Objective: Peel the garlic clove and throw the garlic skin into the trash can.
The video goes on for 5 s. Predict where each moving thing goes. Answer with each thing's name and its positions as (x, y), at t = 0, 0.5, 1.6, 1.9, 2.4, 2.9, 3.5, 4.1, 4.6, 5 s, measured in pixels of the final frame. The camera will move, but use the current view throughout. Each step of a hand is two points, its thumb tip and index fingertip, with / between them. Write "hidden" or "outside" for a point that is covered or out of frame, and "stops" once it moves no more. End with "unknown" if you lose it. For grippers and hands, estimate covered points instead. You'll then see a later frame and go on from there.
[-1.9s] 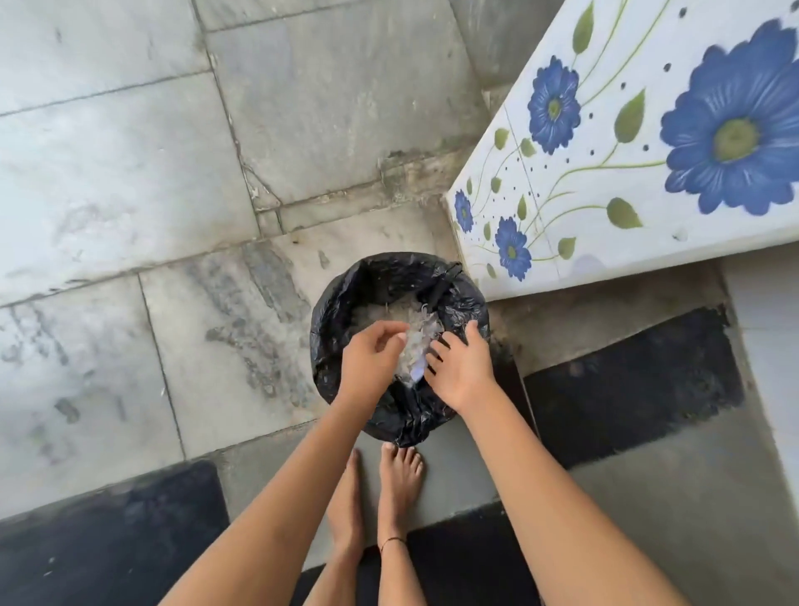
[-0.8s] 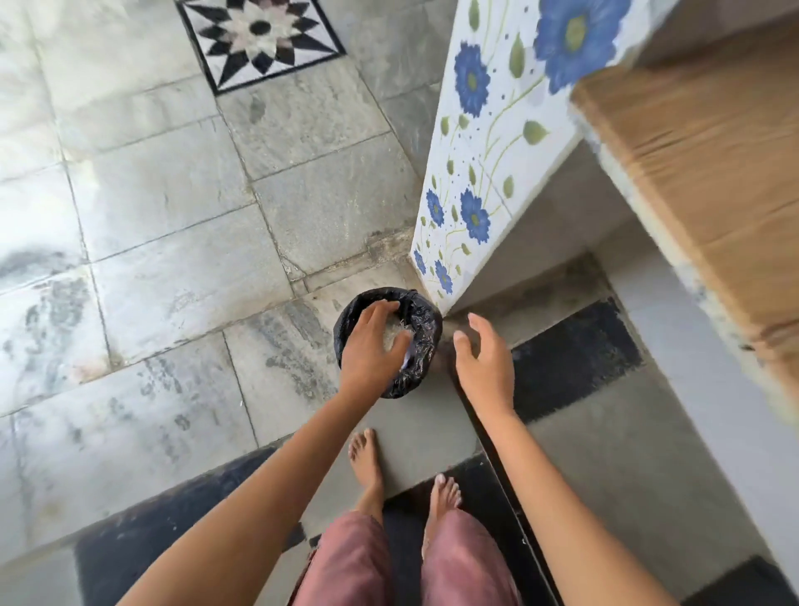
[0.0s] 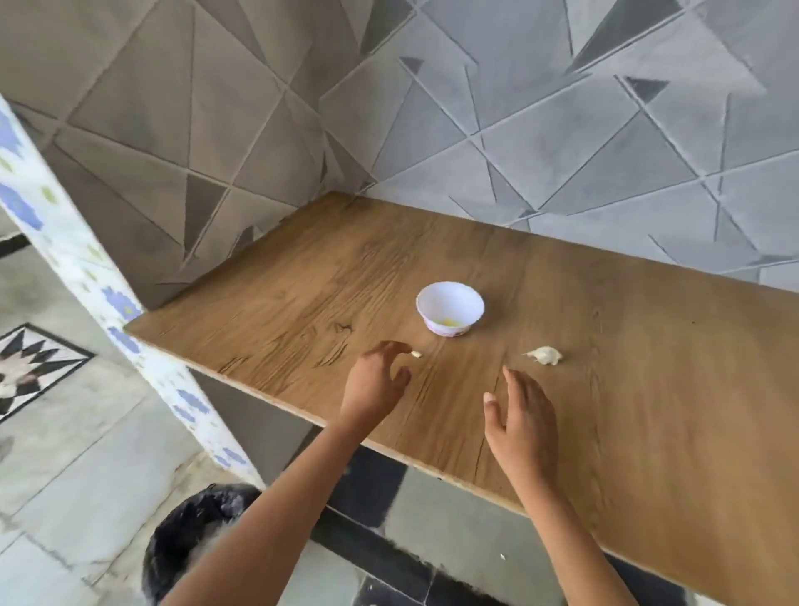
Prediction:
small garlic clove: (416, 354) (426, 311) hidden hidden hidden hidden hidden hidden hidden hidden
small garlic clove: hidden hidden hidden hidden (517, 342) (497, 378) (467, 414) (486, 396) (478, 393) (474, 388)
left hand: (405, 368)/(411, 348) (420, 312)/(426, 311) (560, 369)/(558, 358) (563, 359)/(557, 356) (527, 349)/(520, 346) (497, 380)/(499, 379) (470, 407)/(469, 409) (481, 392)/(489, 393) (477, 389)/(471, 400) (475, 384)/(467, 395)
right hand: (493, 394)/(505, 382) (499, 391)/(525, 380) (571, 362)/(569, 353) (563, 356)/(562, 346) (551, 351)/(552, 350) (552, 392)/(554, 378) (497, 411)/(520, 393) (486, 401)/(483, 394) (477, 397)/(482, 405) (481, 390)/(477, 407)

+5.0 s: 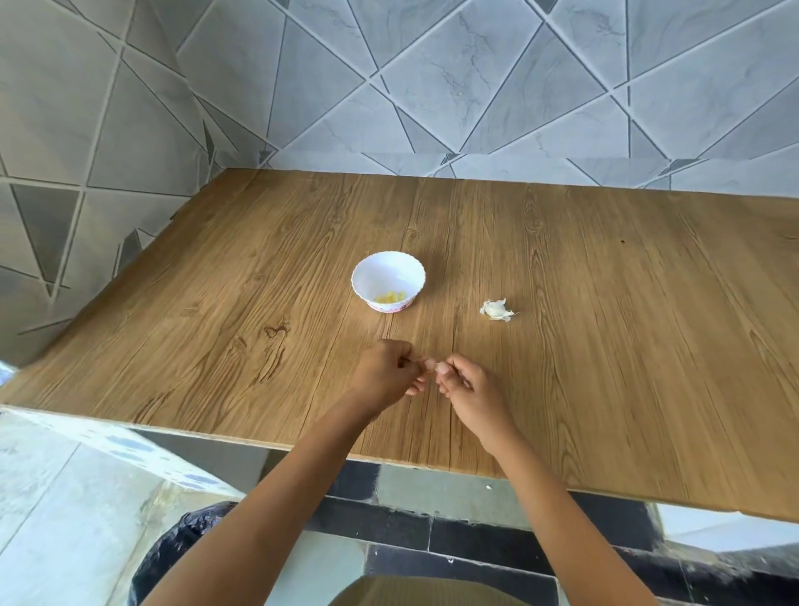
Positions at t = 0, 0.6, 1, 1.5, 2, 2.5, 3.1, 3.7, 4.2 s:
left hand: (432, 360)/(425, 373) (424, 358)/(422, 370) (424, 364)/(414, 384) (427, 362)/(420, 368) (427, 362)/(418, 367) (425, 364)/(426, 372) (428, 361)/(431, 366) (421, 379)/(420, 374) (421, 362)/(425, 355)
right hand: (439, 365)/(439, 385) (452, 379)/(449, 380) (452, 365)/(445, 380) (440, 371)/(438, 369) (439, 373)/(439, 374) (455, 368)/(452, 387) (437, 368)/(433, 368) (447, 378)/(446, 368) (438, 376)/(439, 356)

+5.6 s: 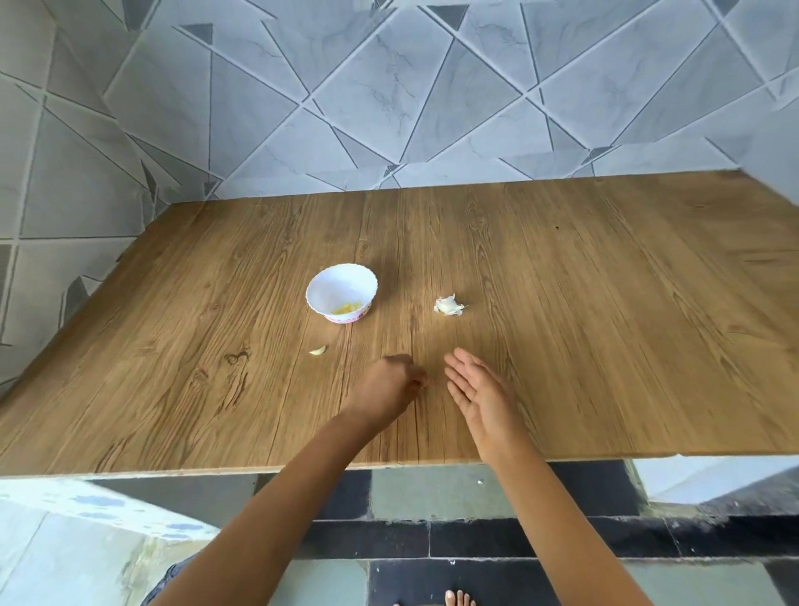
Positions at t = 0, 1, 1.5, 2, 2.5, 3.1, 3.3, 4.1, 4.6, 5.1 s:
bunch of papery garlic skins: hidden (486, 388) (495, 389) (466, 379) (454, 373) (253, 439) (143, 502) outside hidden hidden
left hand: (416, 380)/(427, 379) (369, 361)/(386, 360) (426, 373)/(438, 378) (436, 350)/(455, 349) (414, 349)/(430, 337) (168, 492)/(161, 467) (59, 596)/(38, 573) outside outside/(161, 601) outside
right hand: (463, 361)/(449, 348) (479, 351)/(459, 345) (488, 354)/(467, 346) (459, 347)/(445, 343) (448, 337)/(429, 334) (250, 402)/(220, 412) (146, 462)/(109, 479) (142, 591)/outside (186, 586)/outside (176, 586)/outside

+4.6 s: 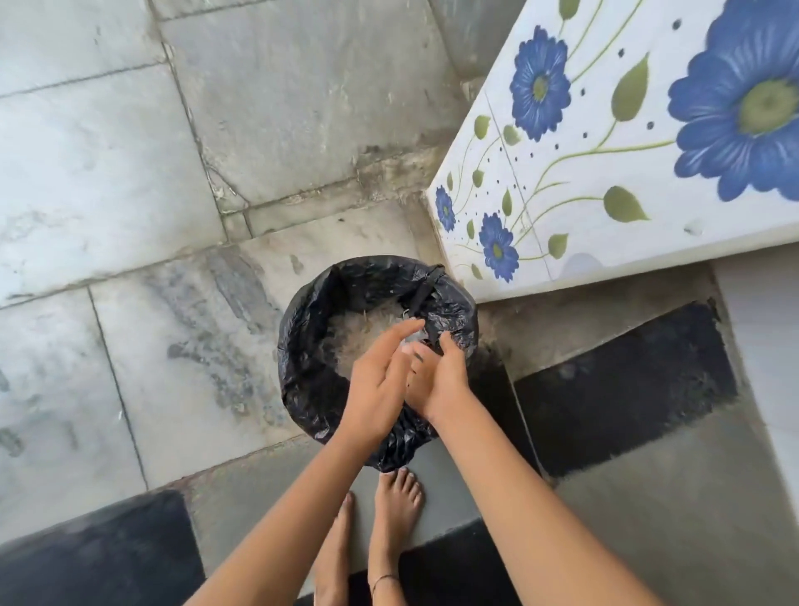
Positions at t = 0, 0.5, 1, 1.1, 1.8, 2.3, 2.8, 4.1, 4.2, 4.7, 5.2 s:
left hand: (406, 346)/(424, 326) (398, 357)/(393, 337) (502, 454)/(452, 294) unknown
right hand: (438, 328)/(397, 335) (441, 322)/(406, 330) (665, 420)/(677, 289) unknown

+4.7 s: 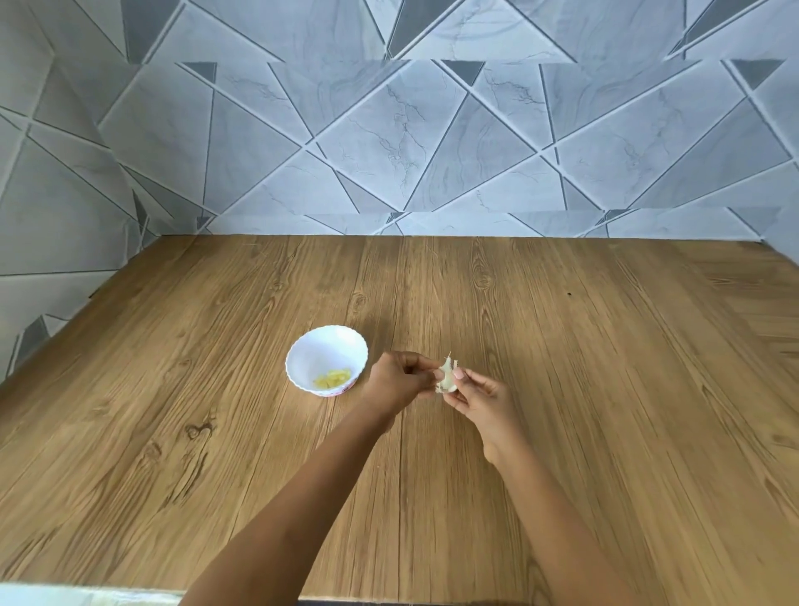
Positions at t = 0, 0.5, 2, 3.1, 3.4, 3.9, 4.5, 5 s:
small garlic clove: hidden hidden (395, 419) (361, 499) (370, 499) (371, 495) (364, 484) (366, 472)
left hand: (440, 374)/(440, 371) (440, 377)/(447, 361) (394, 410)/(402, 421) (364, 493)/(365, 490) (367, 493)/(370, 492) (367, 493)/(369, 489) (360, 481)/(365, 476) (364, 471)/(368, 474)
right hand: (452, 371)/(446, 365) (452, 365)/(443, 369) (404, 428)/(407, 406) (402, 497)/(409, 460) (398, 505)/(411, 468) (406, 495)/(401, 471) (366, 491)/(364, 494) (367, 476)/(368, 485)

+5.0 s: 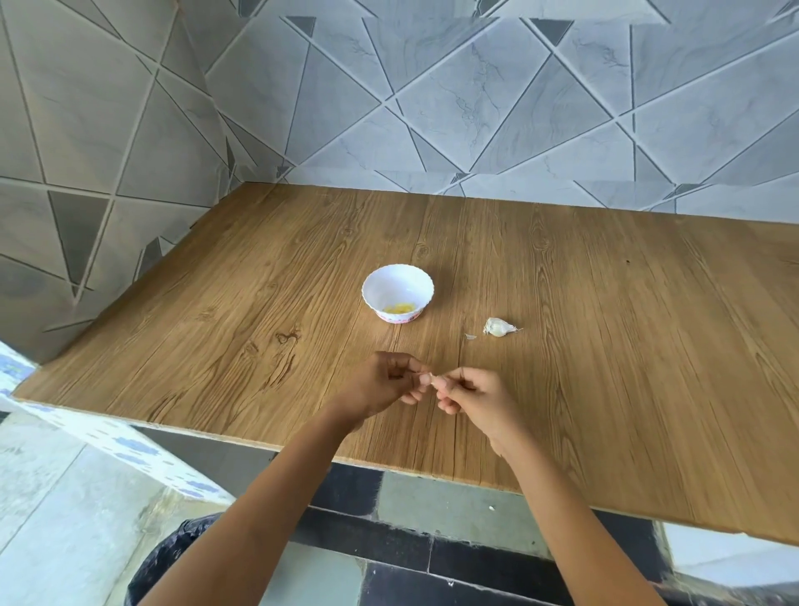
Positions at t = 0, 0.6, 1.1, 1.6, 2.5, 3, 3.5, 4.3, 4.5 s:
papery garlic skin piece: hidden hidden hidden hidden (438, 371) (431, 412) stops
left hand: (431, 377)/(434, 380) (430, 375)/(432, 382) (431, 376)/(432, 373) (427, 364)/(430, 365) (420, 370)/(427, 370) (421, 368)/(424, 369) (398, 370)/(412, 368) (430, 372)/(436, 362) (430, 371)/(438, 366)
right hand: (433, 381)/(433, 388) (435, 381)/(430, 391) (442, 373)/(442, 378) (443, 367)/(440, 365) (444, 379)/(439, 385) (431, 377)/(428, 377) (441, 381)/(441, 368) stops

